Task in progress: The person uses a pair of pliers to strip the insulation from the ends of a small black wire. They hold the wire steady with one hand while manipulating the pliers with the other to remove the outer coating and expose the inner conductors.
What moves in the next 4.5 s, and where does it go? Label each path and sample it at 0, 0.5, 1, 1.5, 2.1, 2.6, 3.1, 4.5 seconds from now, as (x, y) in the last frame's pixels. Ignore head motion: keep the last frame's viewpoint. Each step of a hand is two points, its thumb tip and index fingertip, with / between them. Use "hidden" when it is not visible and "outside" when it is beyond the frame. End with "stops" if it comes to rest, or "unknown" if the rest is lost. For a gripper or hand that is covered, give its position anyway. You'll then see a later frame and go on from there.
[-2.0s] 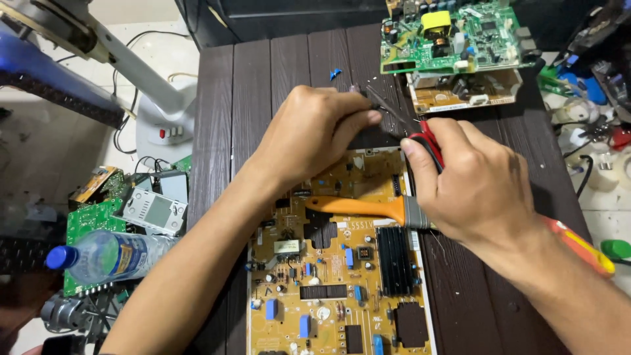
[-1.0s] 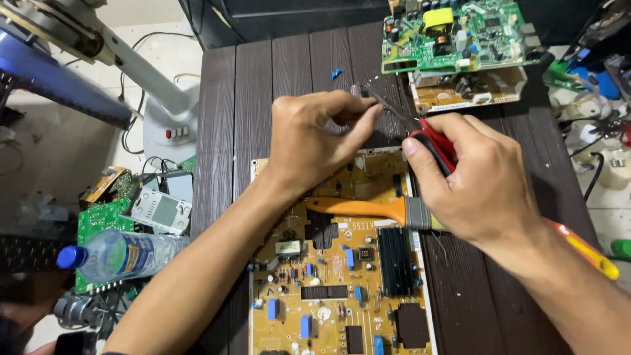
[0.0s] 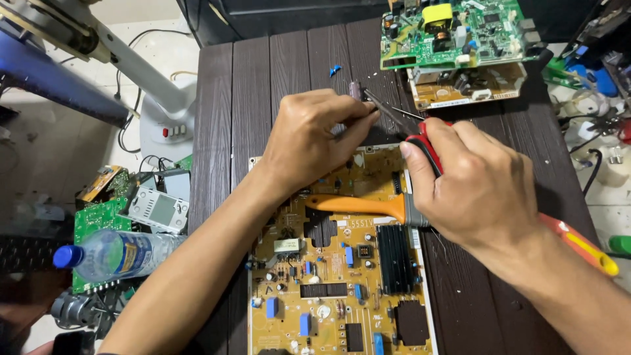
red-handled pliers: (415, 134) (419, 122) (416, 120) (418, 121) (417, 121) (412, 124) (416, 122) (417, 122)
small bent black wire piece: (375, 108) (372, 87) (370, 85) (367, 82) (367, 79) (361, 76) (366, 79) (363, 73)
left hand: (375, 114)/(373, 116) (371, 96)/(373, 96) (368, 92)/(371, 98) (371, 93)/(369, 87) (374, 91)/(371, 83) (365, 86)/(355, 74) (366, 92)/(359, 86) (366, 87)/(358, 87)
right hand: (407, 147)/(426, 123) (411, 142)/(409, 138) (415, 139)/(407, 131) (413, 135)/(406, 133) (409, 139)/(407, 133) (412, 139)/(402, 125) (413, 138)/(417, 118) (413, 137)/(424, 118)

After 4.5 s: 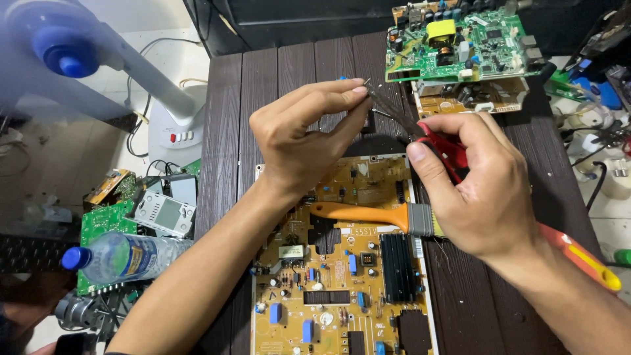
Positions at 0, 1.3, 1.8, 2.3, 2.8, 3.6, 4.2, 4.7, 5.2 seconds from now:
red-handled pliers: (420, 133) (414, 133) (410, 144) (410, 142) (435, 121) (423, 125) (426, 122) (420, 134) (412, 138)
small bent black wire piece: (368, 86) (368, 93) (362, 101) (363, 97) (355, 79) (365, 114) (358, 113) (357, 91) (358, 90)
left hand: (370, 99)/(363, 99) (367, 100)/(362, 92) (361, 105)/(355, 101) (363, 104)/(355, 99) (351, 84)/(351, 76) (361, 115)/(371, 121) (354, 116)/(362, 125) (353, 100)/(350, 94) (354, 98)/(357, 86)
right hand: (416, 148)/(426, 129) (419, 149)/(414, 132) (420, 157)/(406, 150) (419, 152)/(403, 173) (433, 135)/(434, 120) (413, 142)/(425, 102) (419, 141)/(427, 101) (417, 149)/(419, 126) (415, 154)/(416, 134)

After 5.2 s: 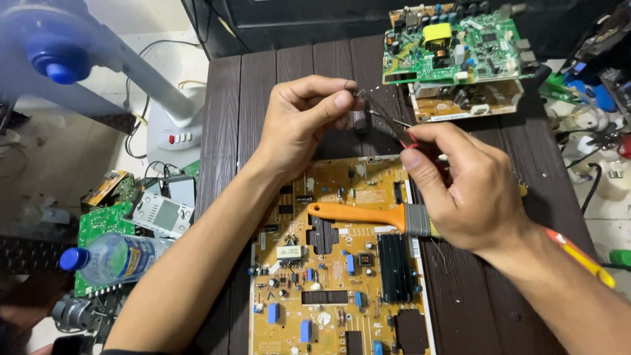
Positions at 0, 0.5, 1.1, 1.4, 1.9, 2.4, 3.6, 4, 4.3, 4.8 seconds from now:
red-handled pliers: (407, 139) (405, 141) (404, 140) (405, 140) (407, 138) (410, 134) (408, 137) (407, 137) (407, 138) (431, 122)
small bent black wire piece: (354, 92) (356, 91) (359, 96) (360, 97) (362, 93) (361, 93) (360, 95) (360, 96) (360, 97) (345, 114)
left hand: (350, 100)/(353, 88) (358, 103)/(353, 93) (355, 90)/(358, 91) (356, 87)/(359, 91) (358, 87)/(361, 89) (357, 89)/(359, 86) (355, 89)/(361, 89) (355, 89)/(360, 88) (356, 92)/(360, 89) (352, 93)/(351, 84)
right hand: (410, 155)/(412, 135) (405, 155)/(410, 139) (406, 153)/(409, 141) (409, 151)/(409, 144) (407, 152)/(415, 138) (407, 147)/(419, 133) (409, 152)/(414, 134) (410, 152)/(412, 133) (410, 151)/(412, 133) (420, 139)/(433, 121)

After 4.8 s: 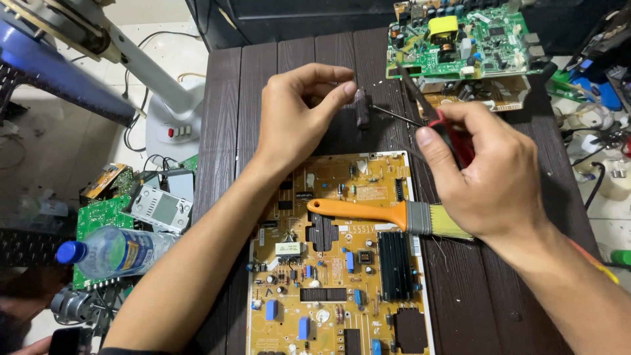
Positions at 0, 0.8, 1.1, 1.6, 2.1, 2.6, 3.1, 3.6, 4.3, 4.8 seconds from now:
red-handled pliers: (436, 118) (422, 134) (422, 133) (420, 133) (424, 130) (429, 127) stops
small bent black wire piece: (347, 109) (328, 129) (328, 129) (328, 129) hidden hidden hidden hidden hidden hidden
small black capacitor with leads: hidden hidden hidden (332, 93) (373, 100) (370, 108) (378, 106) stops
left hand: (355, 87)/(354, 77) (310, 90)/(310, 86) (316, 92)/(306, 97) (335, 109)/(327, 89) (374, 108)/(384, 93) (372, 113)/(380, 97) (380, 116)/(384, 94) (379, 115)/(384, 95) (380, 120)/(383, 96) (382, 122)/(382, 95)
right hand: (425, 135)/(438, 117) (409, 149)/(424, 118) (417, 149)/(428, 128) (413, 148)/(428, 131) (418, 142)/(423, 115) (416, 136)/(427, 112) (417, 140)/(424, 117) (418, 141)/(426, 128) (417, 139)/(425, 121) (420, 136)/(425, 119)

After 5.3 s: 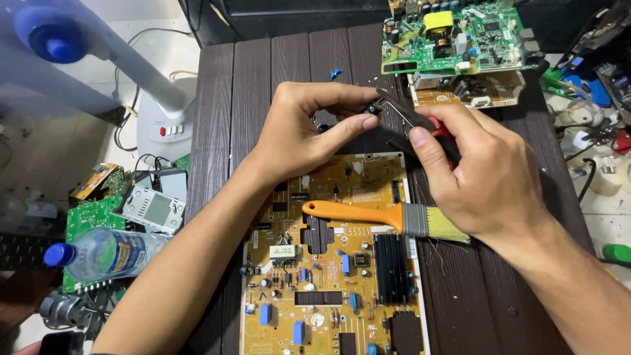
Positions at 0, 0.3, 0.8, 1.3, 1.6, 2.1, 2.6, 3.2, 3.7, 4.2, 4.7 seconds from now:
left hand: (375, 119)/(376, 95) (375, 121)/(375, 97) (374, 118)/(379, 97) (376, 119)/(381, 105) (375, 120)/(380, 111) (375, 116)/(380, 101) (359, 99)/(382, 98) (360, 101)/(389, 91) (362, 102)/(383, 96) (375, 111)/(370, 91) (381, 117)/(366, 91)
right hand: (419, 133)/(422, 113) (416, 134)/(420, 115) (420, 130)/(422, 112) (415, 135)/(419, 117) (412, 139)/(420, 133) (425, 128)/(426, 105) (421, 132)/(422, 106) (419, 134)/(420, 108) (422, 128)/(422, 104) (416, 133)/(416, 105) (418, 133)/(421, 95)

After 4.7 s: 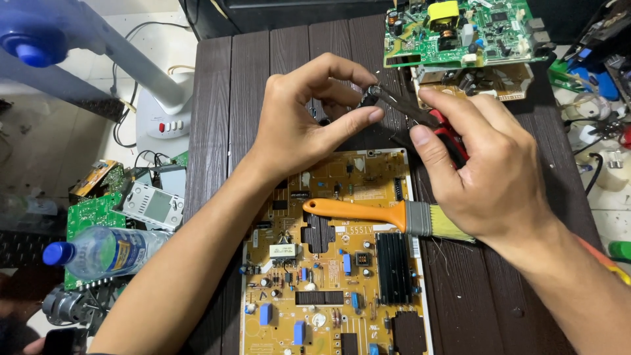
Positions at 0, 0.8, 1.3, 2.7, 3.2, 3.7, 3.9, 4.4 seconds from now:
red-handled pliers: (428, 118) (428, 119) (442, 111) (429, 119) stops
left hand: (383, 113)/(368, 85) (386, 116)/(369, 87) (376, 103)/(375, 81) (377, 103)/(385, 85) (380, 105)/(387, 90) (381, 108)/(387, 98) (380, 107)/(383, 98) (379, 107)/(392, 91)
right hand: (422, 129)/(426, 90) (419, 129)/(424, 93) (432, 119)/(436, 83) (419, 130)/(423, 99) (417, 131)/(423, 96) (415, 134)/(419, 105) (416, 134)/(421, 100) (419, 131)/(421, 97)

